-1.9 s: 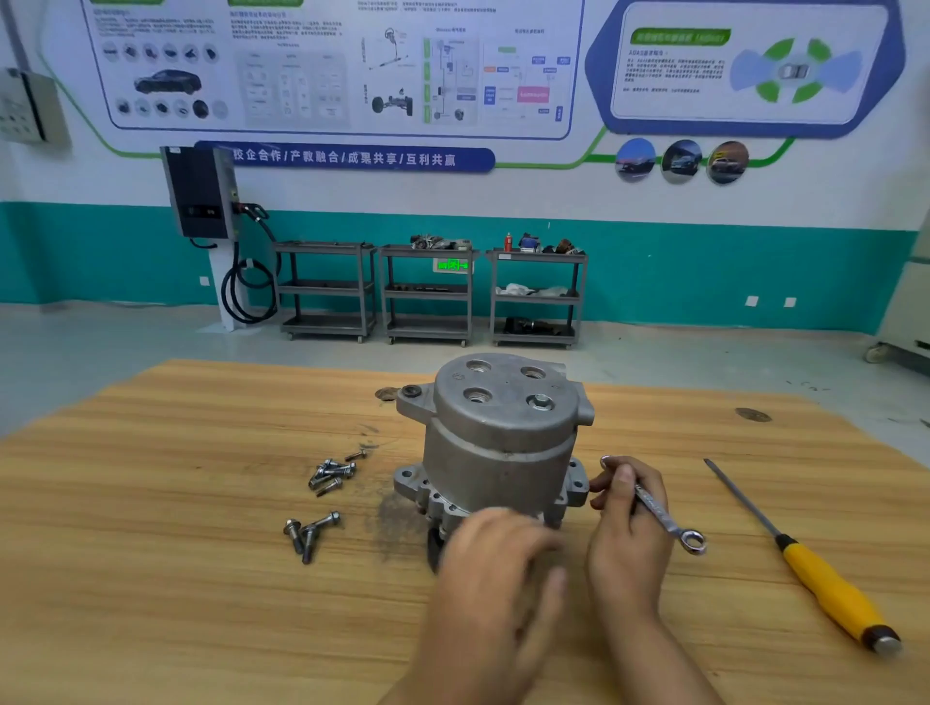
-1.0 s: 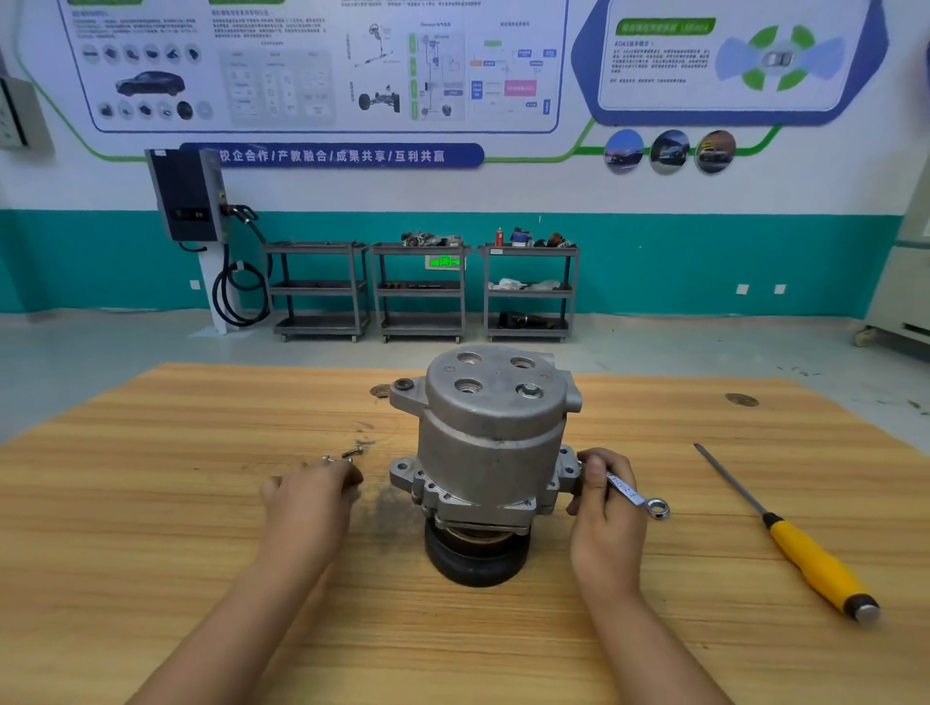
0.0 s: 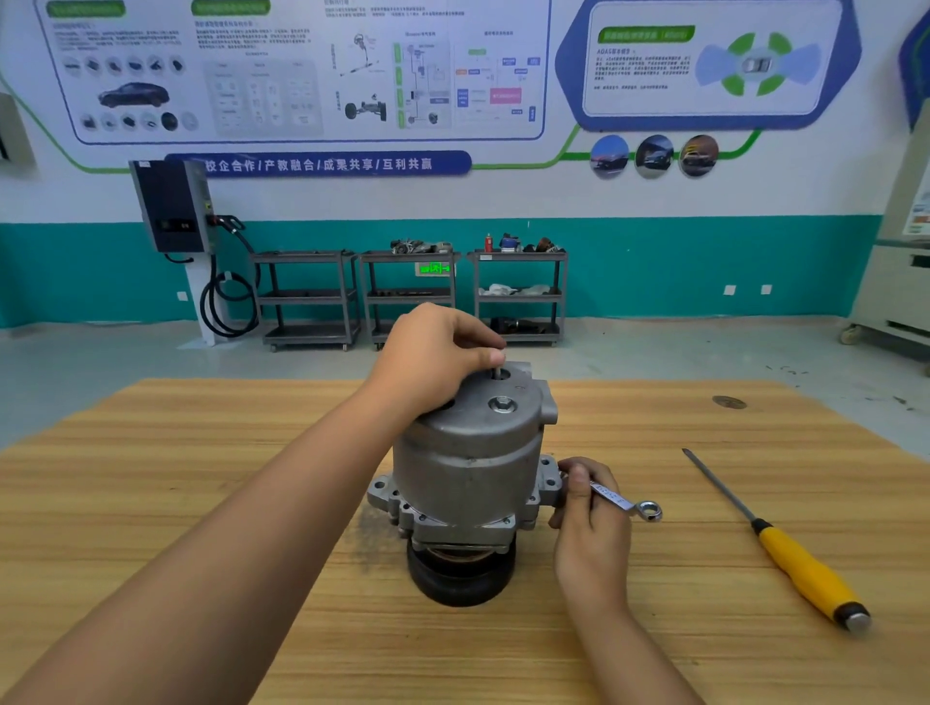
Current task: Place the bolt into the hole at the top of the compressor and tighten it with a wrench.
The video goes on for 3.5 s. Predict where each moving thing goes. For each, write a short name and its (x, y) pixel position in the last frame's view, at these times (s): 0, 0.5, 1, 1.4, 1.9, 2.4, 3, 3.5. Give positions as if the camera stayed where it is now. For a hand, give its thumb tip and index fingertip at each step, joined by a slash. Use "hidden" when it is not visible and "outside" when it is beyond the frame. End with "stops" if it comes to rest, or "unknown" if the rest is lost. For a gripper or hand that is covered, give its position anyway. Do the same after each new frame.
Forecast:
silver offset ring wrench: (607, 493) (605, 495) (657, 453) (581, 343) (575, 338) (579, 350) (519, 388) (438, 362)
left hand: (503, 349)/(506, 339) (499, 355)/(510, 343) (462, 355)/(499, 305) (444, 361)/(486, 331) (452, 362)/(498, 344) (448, 362)/(490, 339) (450, 352)/(483, 331) (432, 343)/(455, 347)
right hand: (578, 464)/(555, 468) (573, 465)/(550, 471) (623, 421)/(607, 421) (544, 327)/(535, 334) (541, 329)/(538, 338) (538, 337)/(534, 347) (502, 373)/(489, 350) (471, 366)/(479, 340)

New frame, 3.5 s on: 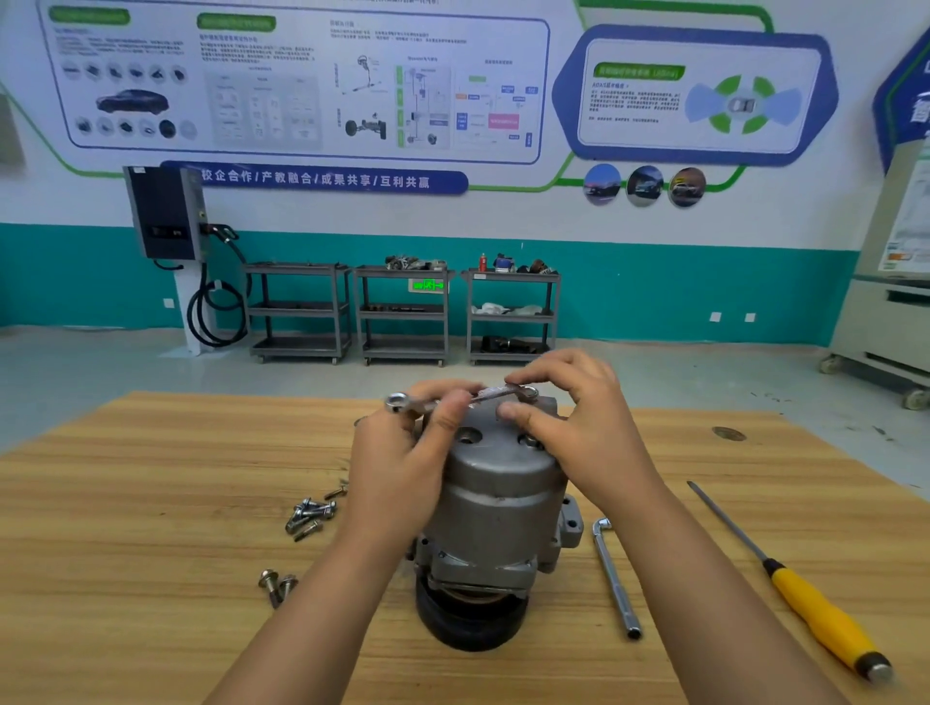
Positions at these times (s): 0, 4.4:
silver offset ring wrench: (465, 398) (521, 405)
left hand: (465, 382)/(485, 384) (504, 399)/(546, 466)

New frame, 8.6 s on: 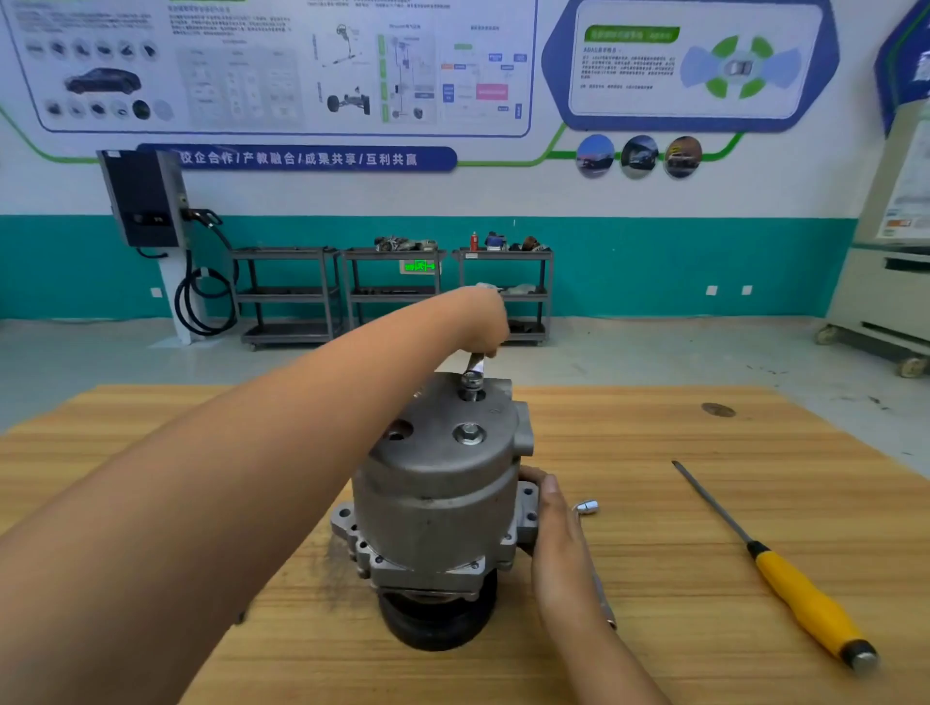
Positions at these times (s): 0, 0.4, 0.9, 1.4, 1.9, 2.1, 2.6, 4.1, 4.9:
silver offset ring wrench: (478, 359) (600, 398) (501, 463) (384, 399) (405, 349) (421, 339) (478, 362) (549, 467) (393, 363)
left hand: (500, 324)/(493, 339) (570, 386)/(556, 398) (585, 504)/(557, 398) (316, 340)/(373, 406) (373, 339)/(386, 345) (406, 321)/(412, 344) (458, 344)/(471, 366) (633, 466)/(560, 443) (356, 319)/(356, 345)
right hand: (552, 471)/(514, 457) (543, 482)/(496, 473) (542, 477)/(498, 471) (545, 489)/(497, 477) (518, 487)/(497, 466) (518, 503)/(495, 469) (520, 501)/(495, 467) (513, 487)/(494, 472) (524, 502)/(496, 466)

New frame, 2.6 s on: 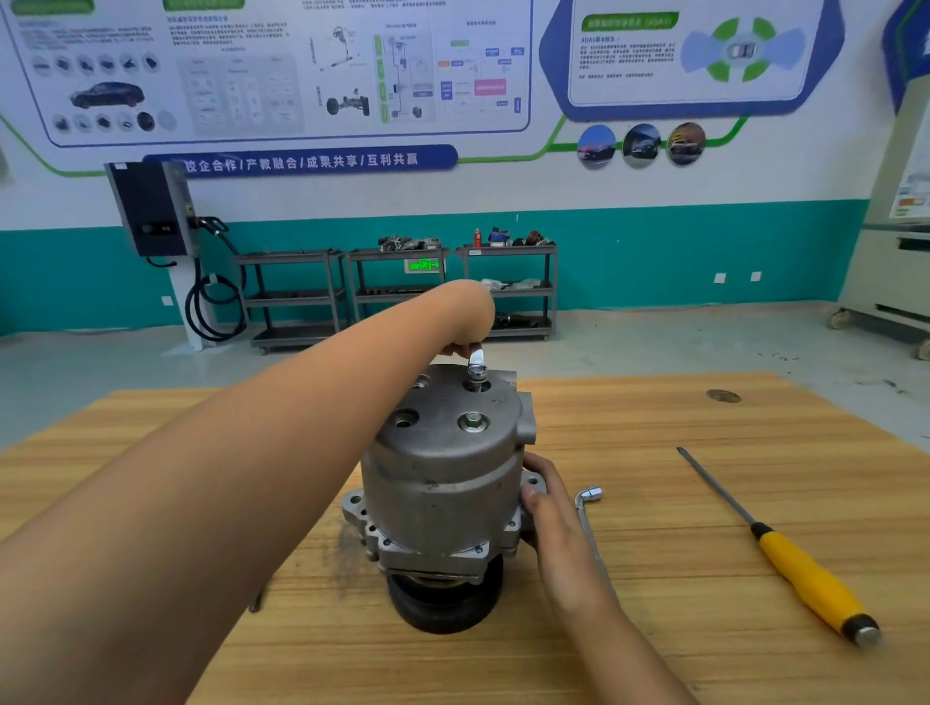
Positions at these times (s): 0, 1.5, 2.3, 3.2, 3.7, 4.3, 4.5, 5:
silver offset ring wrench: (477, 353) (541, 449) (392, 357) (586, 390) (428, 430) (413, 341) (447, 335) (490, 340)
left hand: (456, 337)/(469, 358) (617, 442)/(554, 427) (355, 315)/(355, 339) (556, 376)/(538, 389) (487, 410)/(506, 397) (390, 314)/(395, 335) (443, 310)/(441, 326) (513, 306)/(510, 305)

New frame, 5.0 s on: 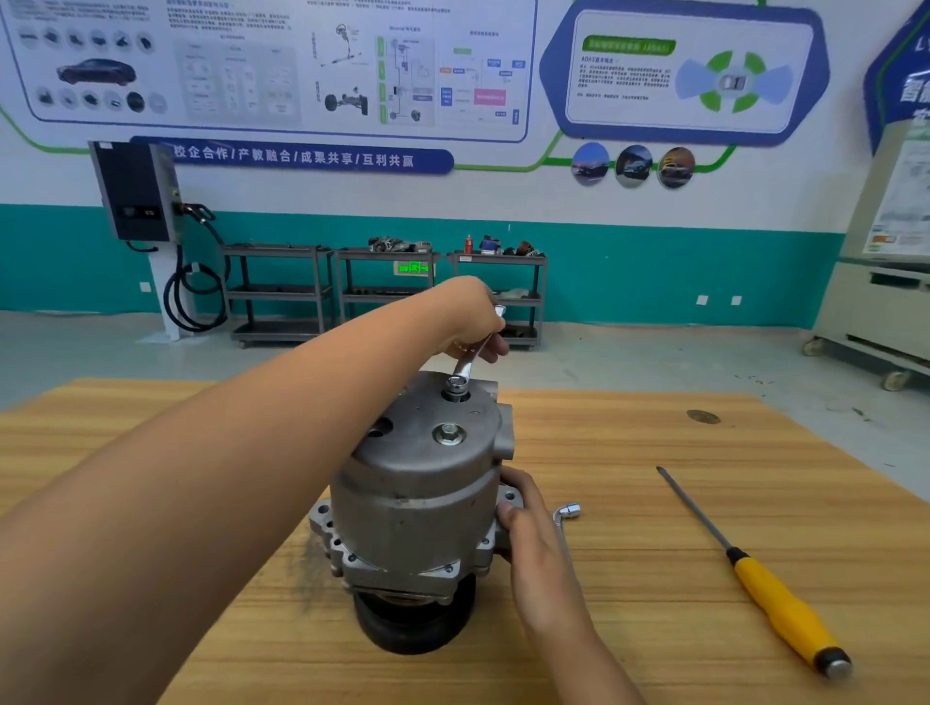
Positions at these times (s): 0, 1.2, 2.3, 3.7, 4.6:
silver offset ring wrench: (477, 349) (418, 419) (404, 339) (420, 422) (432, 338)
left hand: (501, 315)/(498, 314) (410, 437)/(461, 445) (397, 297)/(377, 332) (421, 440)/(460, 473) (429, 304)/(408, 329)

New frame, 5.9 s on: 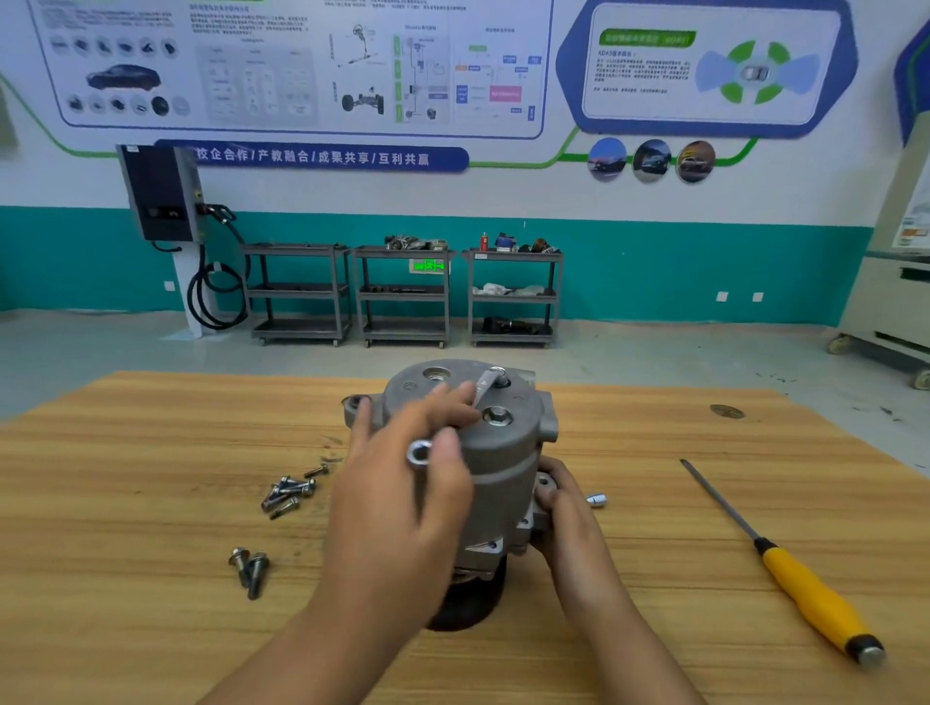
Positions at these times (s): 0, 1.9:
left hand: (454, 429)/(487, 431) (484, 423)/(509, 466)
right hand: (540, 505)/(513, 480) (531, 486)/(502, 462)

